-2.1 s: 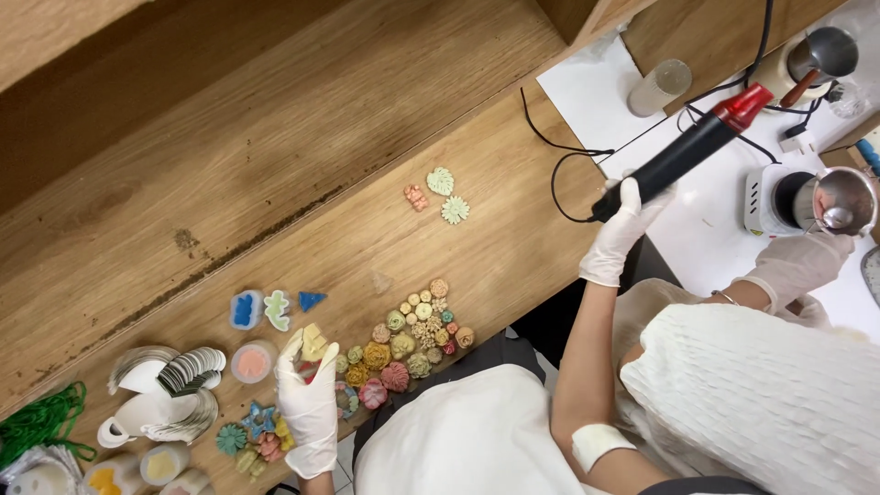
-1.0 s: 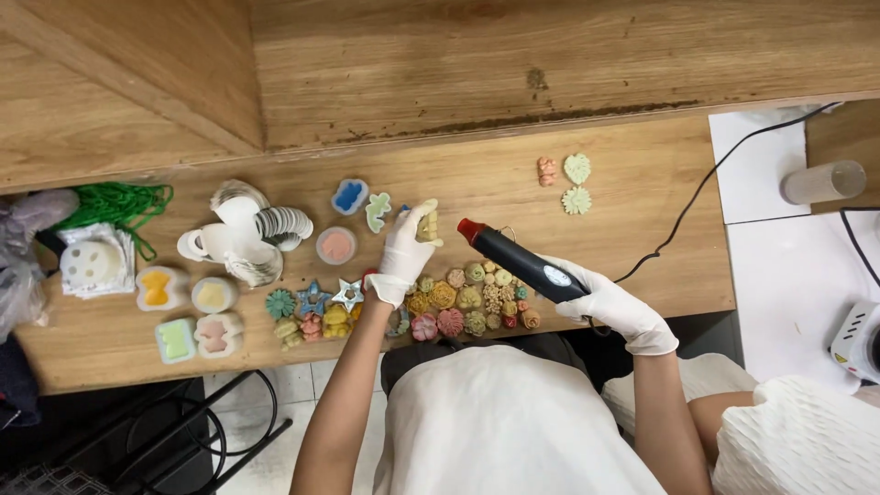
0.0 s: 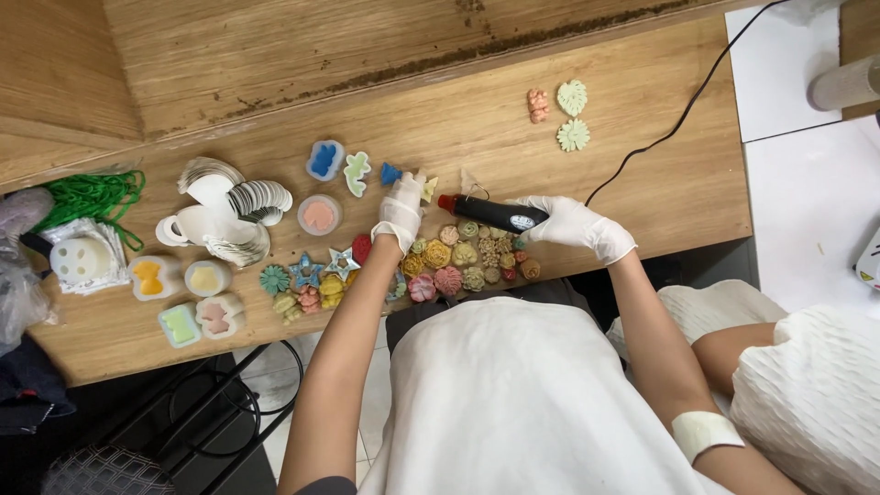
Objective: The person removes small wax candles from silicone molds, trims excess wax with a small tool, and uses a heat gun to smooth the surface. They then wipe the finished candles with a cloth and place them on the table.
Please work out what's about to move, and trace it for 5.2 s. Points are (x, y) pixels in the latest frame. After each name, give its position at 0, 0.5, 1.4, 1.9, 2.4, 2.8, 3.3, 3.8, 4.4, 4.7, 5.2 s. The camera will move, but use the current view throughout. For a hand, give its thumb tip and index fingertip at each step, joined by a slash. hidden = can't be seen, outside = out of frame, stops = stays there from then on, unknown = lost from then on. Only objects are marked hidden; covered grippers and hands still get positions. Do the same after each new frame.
black heat gun with red nozzle: (494, 213) (492, 210) (493, 207) (505, 192) (489, 205) (492, 206) (491, 205) (499, 201) (492, 201) (494, 198) (489, 207)
left hand: (420, 211)/(424, 171) (419, 207)/(421, 169) (419, 208)/(421, 175) (424, 209)/(419, 176) (424, 208)/(420, 177) (432, 207)/(420, 178) (430, 204)/(417, 182) (413, 183)/(422, 152) (420, 175)/(423, 159) (417, 171)/(417, 160) (431, 174)/(421, 161)
right hand: (525, 240)/(512, 204) (520, 240)/(506, 200) (521, 237)/(505, 198) (531, 224)/(519, 184) (516, 235)/(509, 195) (521, 235)/(510, 198) (520, 235)/(510, 198) (524, 234)/(511, 193) (519, 232)/(508, 193) (519, 232)/(510, 192) (516, 239)/(503, 198)

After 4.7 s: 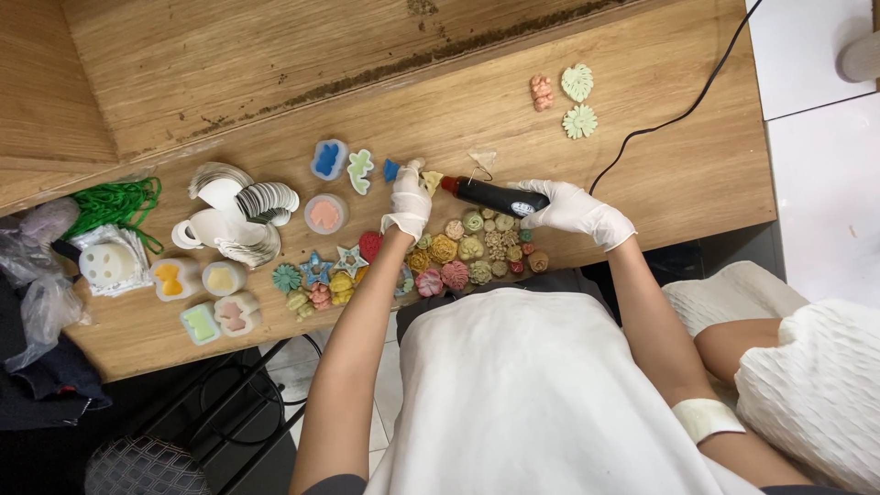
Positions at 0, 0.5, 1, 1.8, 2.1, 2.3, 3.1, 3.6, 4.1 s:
black heat gun with red nozzle: (495, 195) (490, 204) (492, 196) (502, 200) (500, 199) (497, 199) (517, 193) (625, 116) (785, 126)
pale yellow cheese-wedge candle: (432, 180) (431, 179) (431, 178) (434, 184) (435, 182) (434, 183) (433, 179) (451, 153) (451, 153)
left hand: (420, 170)/(419, 159) (434, 173)/(423, 161) (434, 172)/(425, 162) (422, 190)/(427, 158) (430, 174)/(423, 150) (425, 159)/(420, 156) (417, 193)/(431, 158) (434, 195)/(431, 158) (428, 203)/(409, 176)
right hand: (522, 229)/(512, 188) (519, 236)/(504, 195) (518, 230)/(506, 188) (530, 232)/(516, 188) (528, 231)/(512, 187) (526, 229)/(511, 187) (549, 236)/(526, 191) (652, 151)/(632, 128) (767, 133)/(764, 139)

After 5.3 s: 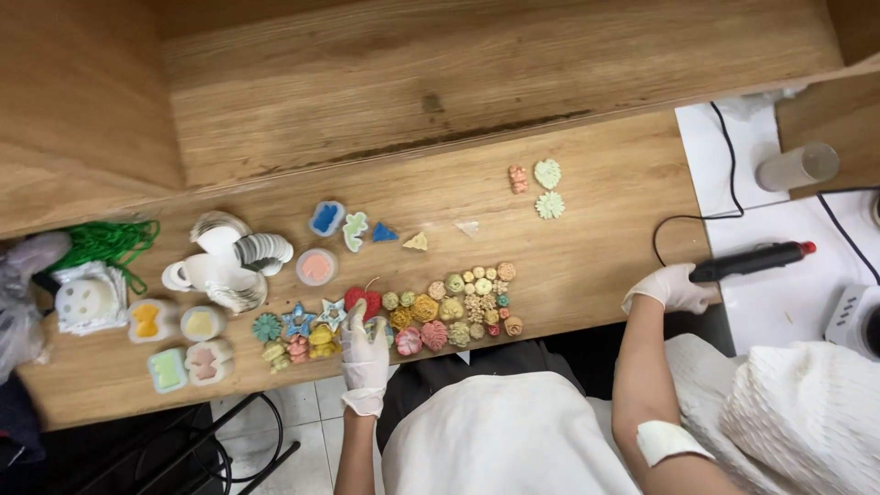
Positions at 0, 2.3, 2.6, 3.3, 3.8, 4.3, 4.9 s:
black heat gun with red nozzle: (751, 261) hidden hidden hidden hidden hidden outside
right hand: (693, 266)/(712, 287) outside outside outside outside outside outside

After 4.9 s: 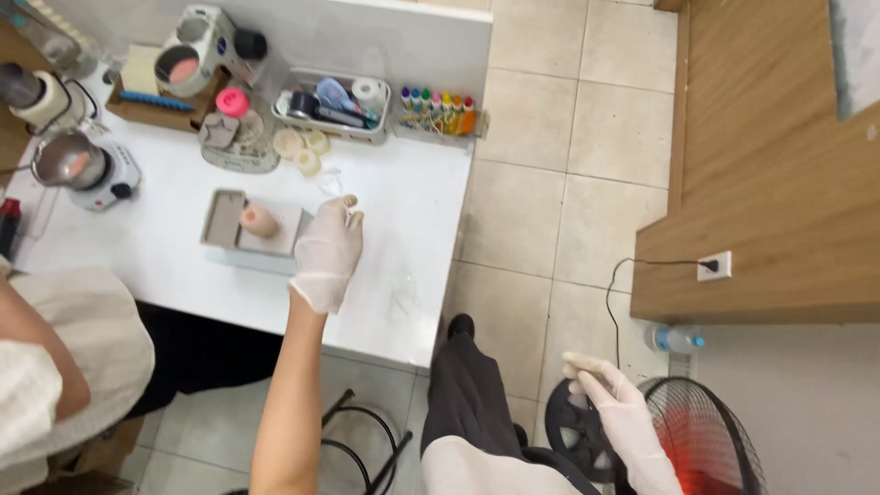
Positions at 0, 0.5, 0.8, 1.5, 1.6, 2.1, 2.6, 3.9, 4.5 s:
small crumpled white wipe: (285, 102) (285, 102) (310, 90) (323, 75) (329, 69) (415, 291) outside outside outside
left hand: (355, 212)/(348, 200) (315, 133)/(311, 126) (314, 144)/(312, 121) (316, 102)/(319, 99) (328, 106)/(330, 106) (424, 304)/(423, 305) (384, 472)/(384, 469) outside outside
right hand: (579, 374)/(567, 357) (626, 341)/(615, 329) (615, 332)/(604, 324) (622, 355)/(612, 344) (615, 356)/(605, 345) (532, 315)/(522, 302) (379, 321)/(361, 299) (187, 254)/(123, 219) outside

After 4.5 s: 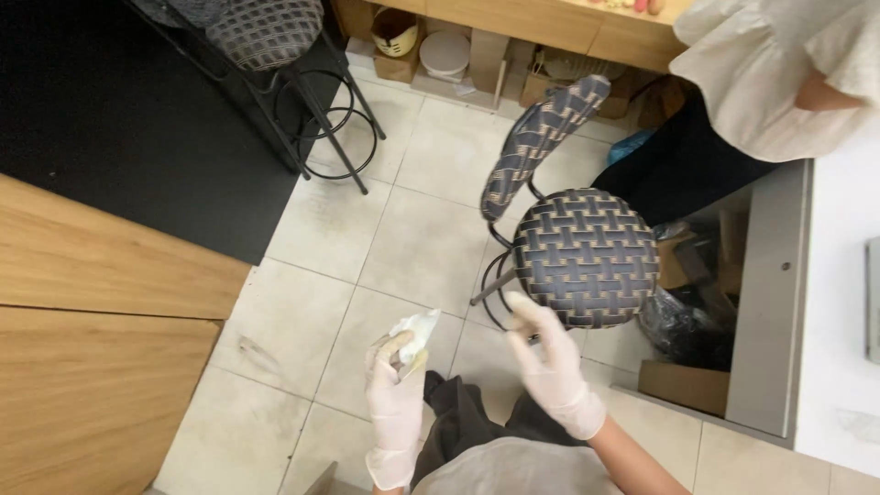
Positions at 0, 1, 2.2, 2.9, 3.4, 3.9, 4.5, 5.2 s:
small crumpled white wipe: (415, 333) (292, 78) outside outside outside (553, 7) outside outside
left hand: (420, 359)/(408, 338) (295, 102)/(281, 84) outside outside outside outside outside outside
right hand: (518, 332)/(524, 295) (301, 93)/(307, 81) outside outside outside (560, 8)/(558, 6) outside outside

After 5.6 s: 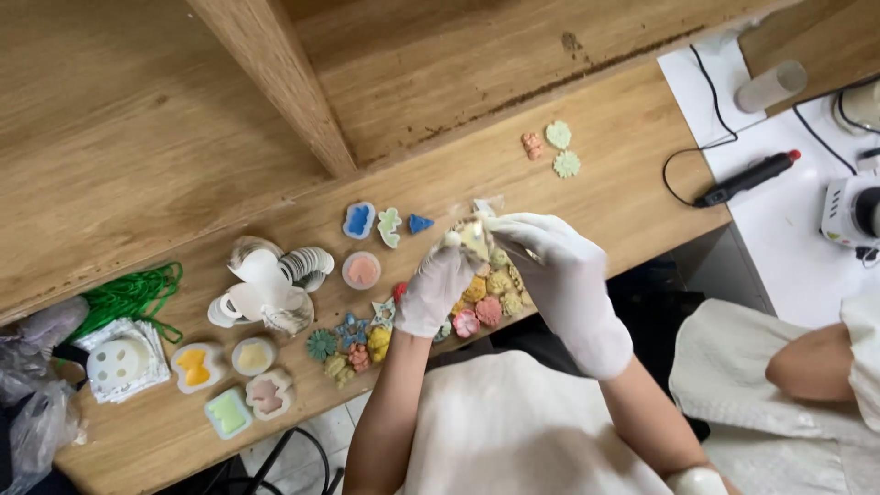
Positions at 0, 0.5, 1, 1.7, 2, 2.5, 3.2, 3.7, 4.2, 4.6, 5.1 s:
pale yellow cheese-wedge candle: (474, 238) (470, 246) (504, 240) (515, 245) (510, 254) (502, 251) (505, 256) (495, 253) (511, 259) (506, 265) (516, 264)
left hand: (457, 240)/(482, 219) (454, 244)/(478, 225) (475, 244)/(494, 219) (483, 232)/(513, 224) (481, 229)/(515, 222) (480, 230)/(507, 225) (472, 230)/(502, 221) (480, 231)/(507, 227) (482, 236)/(518, 234) (481, 235)/(518, 235) (483, 223)/(513, 223)
right hand: (503, 242)/(499, 221) (493, 269)/(489, 235) (496, 261)/(511, 210) (511, 261)/(532, 223) (500, 265)/(519, 229) (497, 266)/(513, 228) (494, 271)/(510, 230) (493, 286)/(507, 223) (501, 285)/(514, 233) (502, 294)/(509, 242) (496, 295)/(519, 242)

